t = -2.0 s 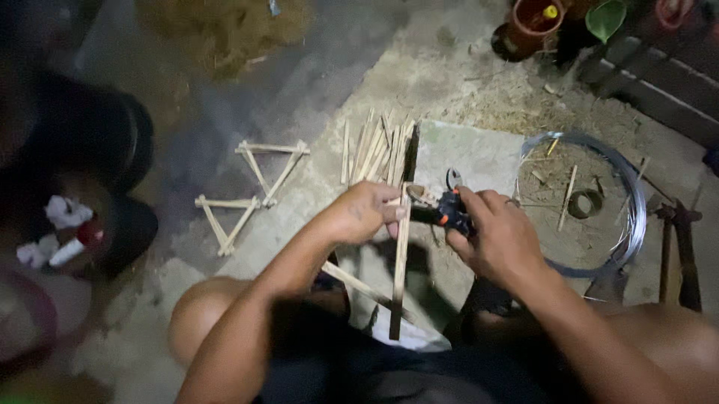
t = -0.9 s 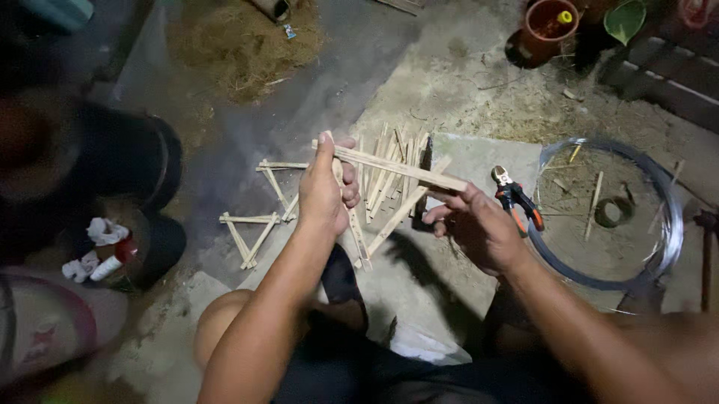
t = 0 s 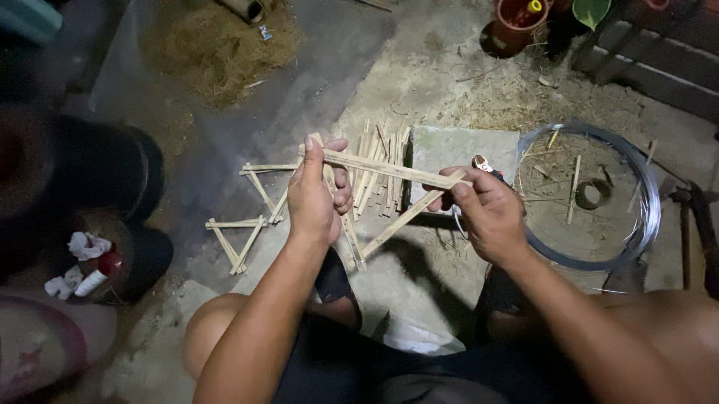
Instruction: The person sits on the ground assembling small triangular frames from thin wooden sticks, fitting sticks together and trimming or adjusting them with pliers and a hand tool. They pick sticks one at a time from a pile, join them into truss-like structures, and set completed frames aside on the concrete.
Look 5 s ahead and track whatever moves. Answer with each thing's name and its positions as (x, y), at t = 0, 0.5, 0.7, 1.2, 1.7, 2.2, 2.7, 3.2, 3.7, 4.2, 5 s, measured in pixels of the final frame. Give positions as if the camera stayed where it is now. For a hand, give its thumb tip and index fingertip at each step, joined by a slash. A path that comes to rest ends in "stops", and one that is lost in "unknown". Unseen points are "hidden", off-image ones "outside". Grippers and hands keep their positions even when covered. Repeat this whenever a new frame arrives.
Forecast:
triangular wooden stick frame: (377, 195) (396, 175) (380, 182) (357, 196) (352, 195) (348, 200) (346, 203) (342, 205) (291, 188) (275, 181) (287, 186)
left hand: (306, 142)/(343, 143) (369, 188)/(347, 160) (421, 204)/(411, 187) (417, 186)/(425, 190) (412, 187)/(419, 194) (407, 191)/(418, 205) (404, 193)/(414, 204) (414, 200)/(421, 202) (365, 175)/(369, 189) (331, 161)/(336, 170) (349, 192)/(350, 200)
right hand: (458, 187)/(443, 175) (474, 165)/(465, 159) (455, 177)/(444, 171) (459, 186)/(433, 184) (456, 185)/(428, 184) (450, 193)/(427, 190) (445, 193)/(423, 191) (447, 188)/(423, 188) outside (623, 308)/(614, 306) (618, 299)/(613, 305)

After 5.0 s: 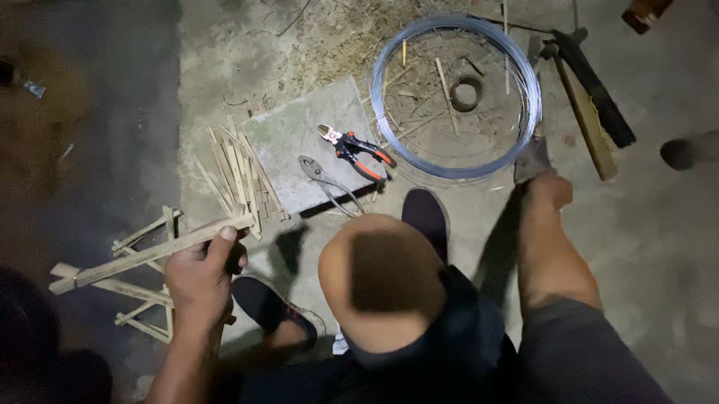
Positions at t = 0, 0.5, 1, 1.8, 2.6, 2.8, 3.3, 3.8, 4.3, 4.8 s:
triangular wooden stick frame: (152, 267) (182, 250) (194, 256) (224, 242) (217, 250) (217, 249) (213, 251) (212, 251) (232, 244) (215, 248)
thin piece of binding wire: (537, 168) (542, 93) (328, 192) (315, 170) (305, 183) (307, 181) (302, 183) (304, 184) (312, 179) (290, 204)
left hand: (229, 230)/(240, 233) (257, 211)/(270, 219) (248, 195)/(269, 199) (287, 183)/(301, 183) (279, 193)/(293, 196) (281, 189)/(296, 196) (276, 195)/(291, 203) (276, 194)/(290, 212) (287, 213)/(302, 218) (294, 217)/(298, 211)
right hand: (553, 166)/(552, 174) (566, 50)/(565, 37) (339, 182)/(333, 187) (318, 163)/(322, 163) (309, 191)/(314, 192) (308, 186)/(313, 186) (305, 187)/(315, 187) (309, 188)/(316, 189) (314, 183)/(313, 181) (303, 198)/(292, 189)

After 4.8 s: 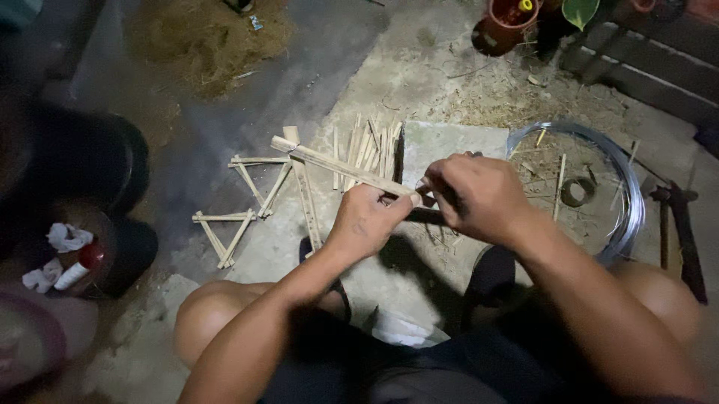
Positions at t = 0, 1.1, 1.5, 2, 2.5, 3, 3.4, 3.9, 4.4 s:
triangular wooden stick frame: (335, 191) (334, 182) (341, 190) (336, 193) (325, 188) (337, 206) (356, 212) (348, 204) (359, 208)
thin piece of binding wire: (422, 187) (409, 186) (414, 198) (412, 208) (411, 184) (402, 174) (408, 164) (405, 154) (406, 150)
left hand: (412, 200)/(410, 199) (399, 164)/(402, 184) (398, 181)/(406, 197) (402, 230)/(400, 223) (404, 179)/(406, 185) (375, 166)/(399, 178) (397, 164)/(401, 152) (387, 158)/(396, 143) (397, 162)/(400, 144)
right hand: (434, 188)/(434, 176) (419, 199)/(415, 197) (425, 204)/(422, 205) (429, 211)/(418, 199) (418, 194)/(415, 185) (397, 191)/(402, 181) (403, 171)/(405, 173) (413, 158)/(413, 150) (408, 151)/(414, 156)

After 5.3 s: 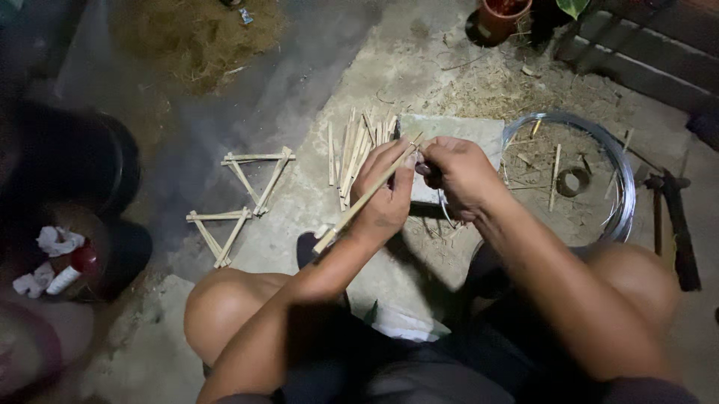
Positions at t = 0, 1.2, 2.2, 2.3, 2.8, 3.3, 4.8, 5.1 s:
triangular wooden stick frame: (362, 202) (325, 191) (337, 200) (337, 201) (335, 198) (339, 193) (310, 184) (316, 182)
orange and black wire cutters: hidden (470, 176) (421, 172) (420, 172) (422, 173) (426, 175) (473, 166) (473, 166)
gray metal slip-joint pliers: (445, 204) (445, 204) (445, 204) (445, 204) (445, 204) (445, 204) (445, 204) (442, 180)
thin piece of binding wire: (419, 149) (401, 155) (394, 156) (394, 156) (395, 155) (397, 157) (381, 148) (383, 153)
left hand: (406, 164)/(403, 140) (364, 148)/(376, 171) (378, 153)/(389, 173) (377, 153)/(389, 175) (376, 156)/(387, 180) (384, 158)/(390, 157) (369, 150)/(384, 148) (366, 150)/(385, 155)
right hand: (425, 148)/(425, 160) (464, 193)/(482, 186) (430, 195)/(436, 150) (430, 196)/(436, 158) (433, 196)/(437, 166) (441, 200)/(441, 145) (455, 200)/(458, 188) (458, 196)/(461, 184)

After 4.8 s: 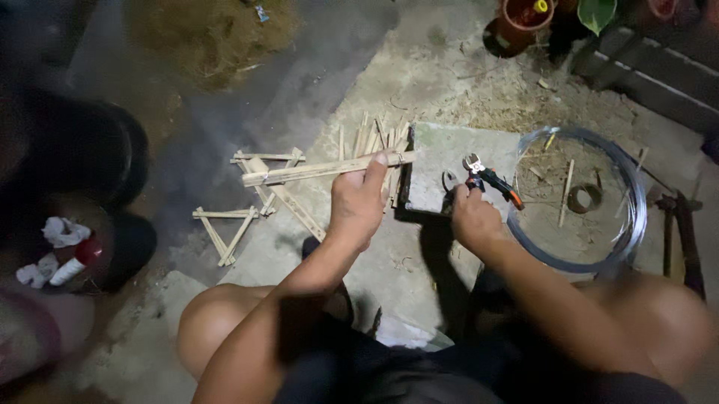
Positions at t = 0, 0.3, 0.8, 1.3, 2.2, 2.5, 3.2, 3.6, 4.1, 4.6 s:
triangular wooden stick frame: (319, 189) (326, 186) (328, 187) (319, 180) (328, 183) (335, 182) (340, 189) (333, 191) (321, 210) (329, 188)
gray metal slip-joint pliers: (454, 191) (454, 192) (464, 189) (491, 155) (437, 215) (435, 206) (430, 199) (429, 206) (445, 232) (441, 219)
thin piece of binding wire: (393, 156) (394, 160) (403, 165) (398, 152) (402, 156) (404, 164) (406, 171) (403, 172) (411, 182) (404, 169)
left hand: (381, 157)/(395, 155) (378, 157)/(396, 162) (394, 166)/(397, 164) (385, 151)/(392, 146) (391, 161)/(394, 150) (394, 169)/(394, 159) (402, 174)/(401, 165) (395, 179)/(401, 165) (398, 192)/(406, 172) (394, 173)/(391, 162)
right hand: (462, 209)/(465, 196) (464, 205)/(468, 193) (469, 199)/(478, 188) (492, 172)/(505, 157) (430, 227)/(420, 222) (439, 229)/(433, 173) (438, 222)/(431, 176) (421, 219)/(429, 212) (444, 237)/(411, 241) (440, 252)/(423, 228)

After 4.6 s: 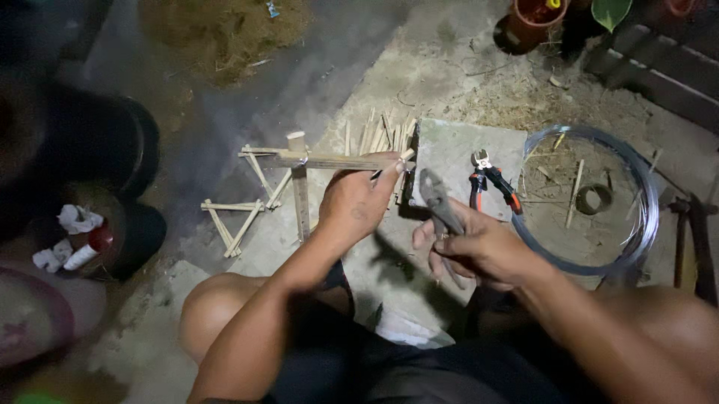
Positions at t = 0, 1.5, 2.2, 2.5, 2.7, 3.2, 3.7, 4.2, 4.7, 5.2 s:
triangular wooden stick frame: (333, 182) (343, 187) (342, 188) (342, 198) (340, 189) (335, 179) (341, 187) (342, 192) (334, 181) (337, 183)
gray metal slip-joint pliers: (443, 215) (428, 192) (428, 195) (443, 220) (440, 219) (433, 194) (428, 194) (436, 209) (447, 202) (431, 194)
left hand: (396, 169)/(395, 158) (396, 172)/(396, 163) (396, 170)/(393, 161) (402, 182)/(408, 168) (403, 173)/(407, 158) (397, 170)/(399, 166) stops
right hand: (441, 249)/(425, 225) (449, 219)/(442, 168) (444, 221)/(438, 180) (435, 228)/(425, 236) (444, 232)/(415, 226) (456, 223)/(449, 169) (451, 221)/(444, 172) (428, 228)/(426, 232) (448, 223)/(448, 181) (458, 220)/(447, 174)

